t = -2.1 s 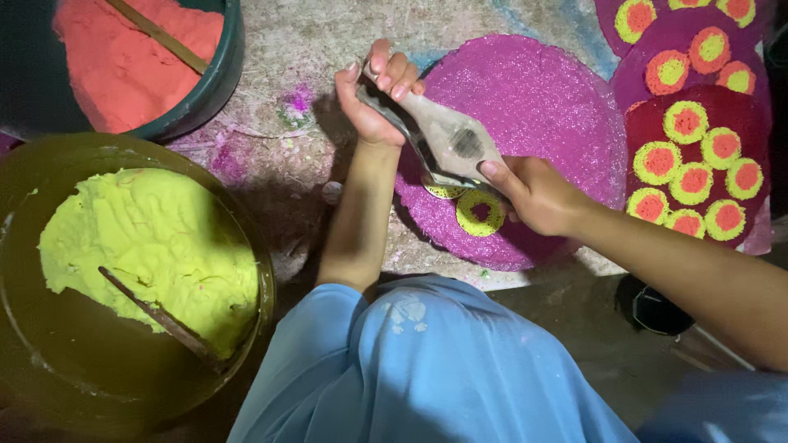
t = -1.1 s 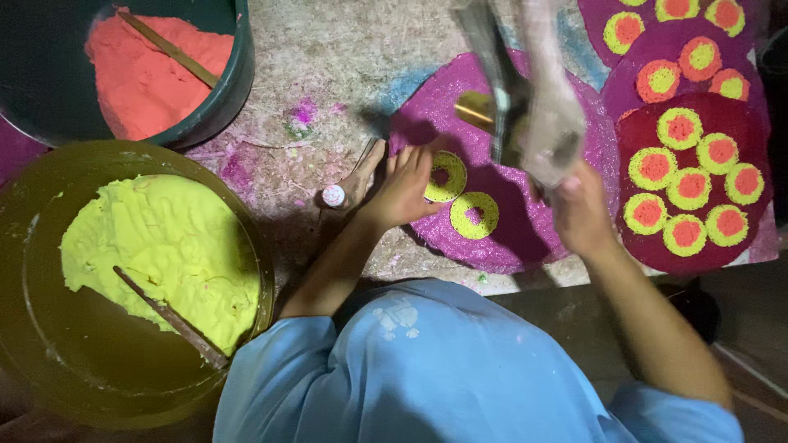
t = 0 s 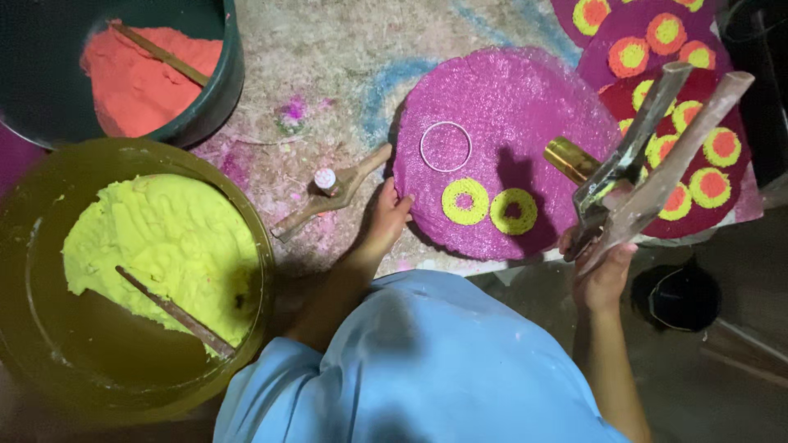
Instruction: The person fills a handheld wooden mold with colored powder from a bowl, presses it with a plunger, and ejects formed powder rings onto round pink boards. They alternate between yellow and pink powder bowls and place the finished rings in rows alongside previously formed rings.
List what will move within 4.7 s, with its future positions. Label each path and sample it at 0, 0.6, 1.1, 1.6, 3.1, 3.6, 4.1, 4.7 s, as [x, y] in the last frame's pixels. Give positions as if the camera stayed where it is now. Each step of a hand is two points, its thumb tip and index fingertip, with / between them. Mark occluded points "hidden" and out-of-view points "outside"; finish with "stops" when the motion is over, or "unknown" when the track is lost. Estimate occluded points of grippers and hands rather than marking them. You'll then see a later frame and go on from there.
metal dough mold with brass barrel: [606, 185] [597, 172] [581, 160] [532, 156] [434, 152] [555, 111] [612, 174] [420, 372]
large wooden plunger with white piston: [646, 199] [632, 193] [619, 174] [570, 162] [449, 131] [587, 103] [644, 162] [471, 391]
small wooden plunger: [332, 192] [329, 180] [323, 102] [317, 97] stops
thin white guide ring: [446, 146] [446, 146] [446, 146] [442, 159] [439, 160] [442, 156] [451, 103] [448, 89]
left hand: [413, 192]/[408, 173] [345, 174]/[319, 153] [340, 88]/[288, 68] [437, 186]/[435, 156] [354, 80]/[377, 98] [439, 180]/[444, 111] [464, 147]/[473, 51] [427, 344]/[451, 325]
right hand: [636, 252]/[594, 216] [621, 250]/[583, 211] [610, 231]/[564, 210] [583, 212]/[541, 201] [473, 143]/[485, 152] [617, 139]/[584, 173] [640, 220]/[584, 229] [525, 399]/[524, 328]

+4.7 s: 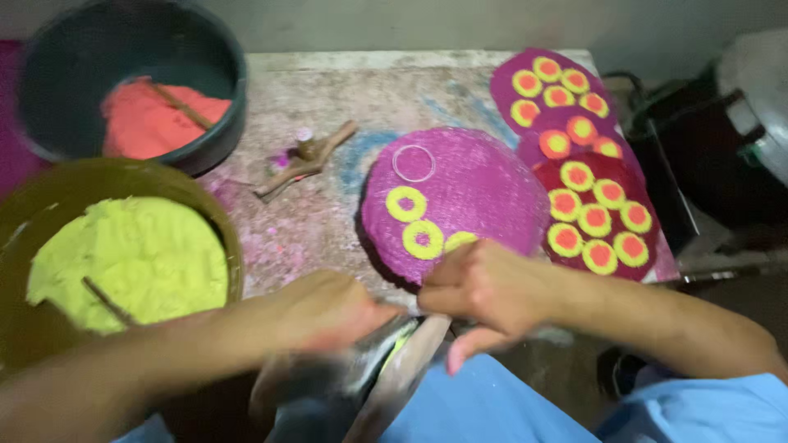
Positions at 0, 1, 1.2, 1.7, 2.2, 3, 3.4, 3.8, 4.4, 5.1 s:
metal dough mold with brass barrel: [363, 363] [63, 287] outside outside outside [75, 250] [74, 245] [79, 246] outside [293, 266]
large wooden plunger with white piston: [404, 369] [34, 205] outside outside outside [87, 180] [68, 157] [100, 164] [4, 134] [359, 293]
dark flat spatula stick: [111, 304] [111, 304] [120, 297] [100, 278] [163, 320] [105, 258] [173, 236] [181, 254] [177, 278] [141, 308]
left hand: [373, 346]/[397, 334] [72, 305]/[105, 307] [46, 291]/[32, 274] outside [25, 271]/outside [115, 249]/[73, 207] [103, 236]/[28, 175] [104, 234]/[46, 174] [45, 215]/[50, 205] [314, 293]/[319, 261]
right hand: [447, 373]/[451, 316] [116, 225]/[74, 192] [164, 313]/[160, 281] [134, 291]/[108, 270] [172, 332]/[171, 323] [141, 300]/[116, 270] [169, 287]/[154, 252] [171, 283]/[173, 263] [159, 301]/[150, 273] [352, 291]/[340, 268]

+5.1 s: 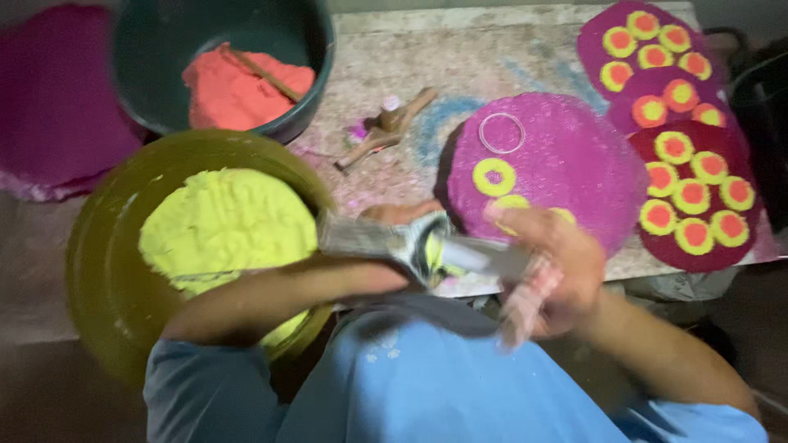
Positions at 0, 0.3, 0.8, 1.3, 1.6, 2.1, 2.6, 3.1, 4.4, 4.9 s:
metal dough mold with brass barrel: [416, 244] [501, 234] [598, 164] [625, 151] [599, 148] [511, 194] [476, 152] [484, 137] [632, 132] [535, 133]
large wooden plunger with white piston: [517, 277] [580, 246] [662, 190] [680, 176] [656, 164] [551, 173] [502, 135] [510, 128] [677, 133] [574, 123]
thin white guide ring: [501, 133] [501, 133] [501, 133] [501, 133] [479, 170] [489, 155] [489, 155] [489, 155] [501, 136] [503, 137]
round pink mesh board: [547, 182] [547, 182] [537, 182] [538, 174] [539, 162] stops
left hand: [441, 272]/[442, 239] [522, 264]/[536, 224] [487, 129]/[477, 108] [464, 194]/[445, 165] [472, 211]/[485, 188] [446, 103]/[492, 82] [409, 92]/[426, 93] [428, 78]/[438, 85] [491, 173]/[501, 112] [492, 70]/[526, 62]
right hand: [497, 273]/[506, 251] [550, 263]/[598, 214] [628, 248]/[604, 211] [631, 224]/[604, 189] [613, 221]/[589, 194] [578, 201]/[542, 237] [534, 152]/[542, 198] [535, 141]/[544, 171] [705, 158]/[635, 165] [605, 156]/[580, 193]

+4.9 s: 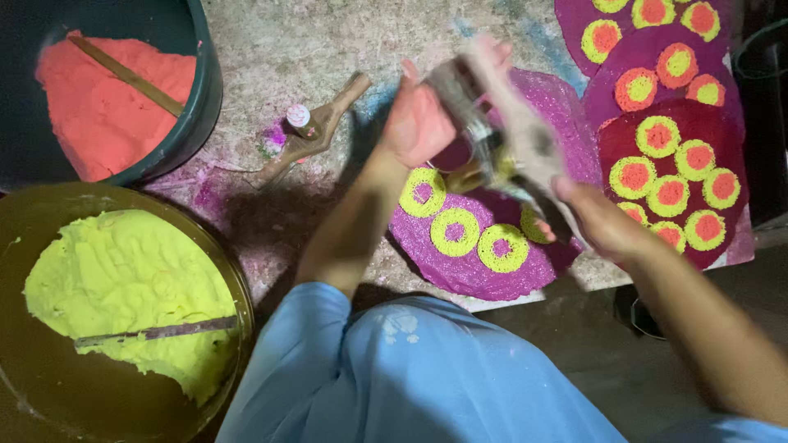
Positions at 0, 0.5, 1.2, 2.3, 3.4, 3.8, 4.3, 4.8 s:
metal dough mold with brass barrel: [483, 148] [439, 139] [439, 136] [655, 206] [69, 403] [108, 349] [18, 370] [11, 371]
large wooden plunger with white piston: [529, 138] [463, 116] [459, 117] [685, 210] outside outside outside outside
thin white guide ring: [446, 150] [446, 150] [446, 150] [502, 188] [495, 154] stops
left hand: [420, 74]/[471, 51] [353, 49]/[385, 73] [362, 46]/[387, 73] [520, 223]/[534, 144] [151, 424]/[172, 369] [142, 364]/[160, 341] [59, 345]/[15, 338] [42, 341]/outside
right hand: [565, 177]/[537, 211] [492, 137]/[513, 179] [487, 136]/[497, 153] [659, 268]/[617, 259] outside/[308, 422] [62, 349]/outside [40, 358]/[3, 344] [70, 382]/outside

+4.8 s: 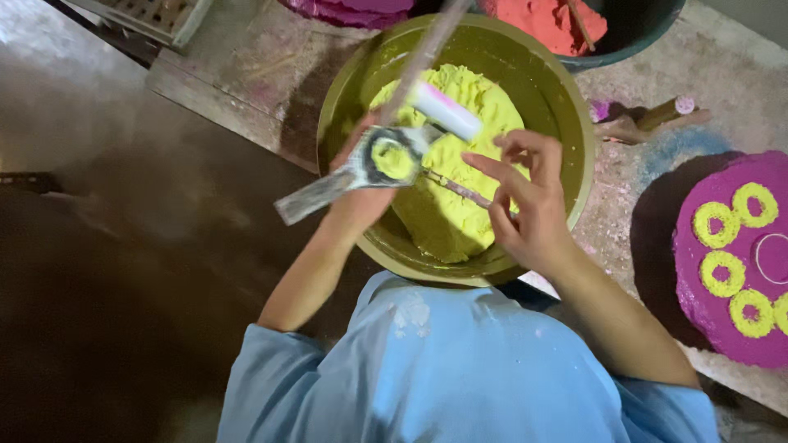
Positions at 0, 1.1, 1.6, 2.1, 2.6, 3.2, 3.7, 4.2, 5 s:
metal dough mold with brass barrel: [382, 160] [340, 156] [405, 177] [402, 151] [384, 143] [386, 161] [366, 124] [396, 121] [479, 211]
large wooden plunger with white piston: [412, 89] [354, 79] [472, 109] [468, 106] [441, 87] [465, 83] [410, 47] [429, 6] [591, 154]
dark flat spatula stick: [459, 190] hidden [518, 203] [506, 186] [511, 169] [499, 155] [462, 136] [475, 124] [489, 255]
left hand: [411, 155]/[394, 117] [372, 141]/[345, 107] [445, 175]/[439, 110] [435, 174]/[438, 144] [419, 152]/[431, 104] [419, 139]/[410, 74] [413, 129]/[411, 90] [427, 124]/[423, 72] [463, 235]/[493, 214]
right hand: [494, 198]/[463, 167] [426, 226]/[419, 211] [544, 223]/[522, 213] [571, 227]/[548, 201] [576, 209]/[548, 183] [588, 205]/[572, 184] [528, 196]/[516, 158] [488, 175]/[485, 139] [615, 177]/[640, 77]

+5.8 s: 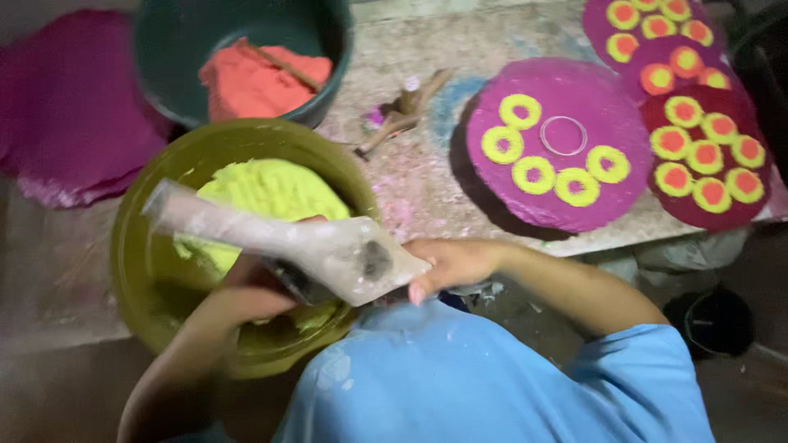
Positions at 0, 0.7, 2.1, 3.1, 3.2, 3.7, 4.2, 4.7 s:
metal dough mold with brass barrel: [308, 281] [752, 126] [553, 121] [579, 127] [599, 118] [696, 117] [705, 138] [707, 145]
large wooden plunger with white piston: [351, 256] outside [581, 104] [602, 111] [634, 108] [744, 124] [750, 148] [751, 158]
thin white guide ring: [563, 135] [571, 132] [568, 118] [568, 118] [568, 118] [579, 120] [582, 116] [580, 123]
left hand: [303, 296]/[332, 231] [539, 152]/[551, 138] [492, 61]/[504, 63] [520, 73]/[536, 69] [539, 77]/[561, 72] [557, 158]/[572, 155] [551, 174]/[560, 120] [550, 175]/[555, 124]
right hand: [409, 311]/[372, 263] [735, 214]/[721, 173] [616, 110]/[617, 157] [641, 122]/[646, 162] [678, 117]/[674, 158] [777, 143]/[695, 142] [777, 174]/[707, 165] [773, 182]/[701, 172]

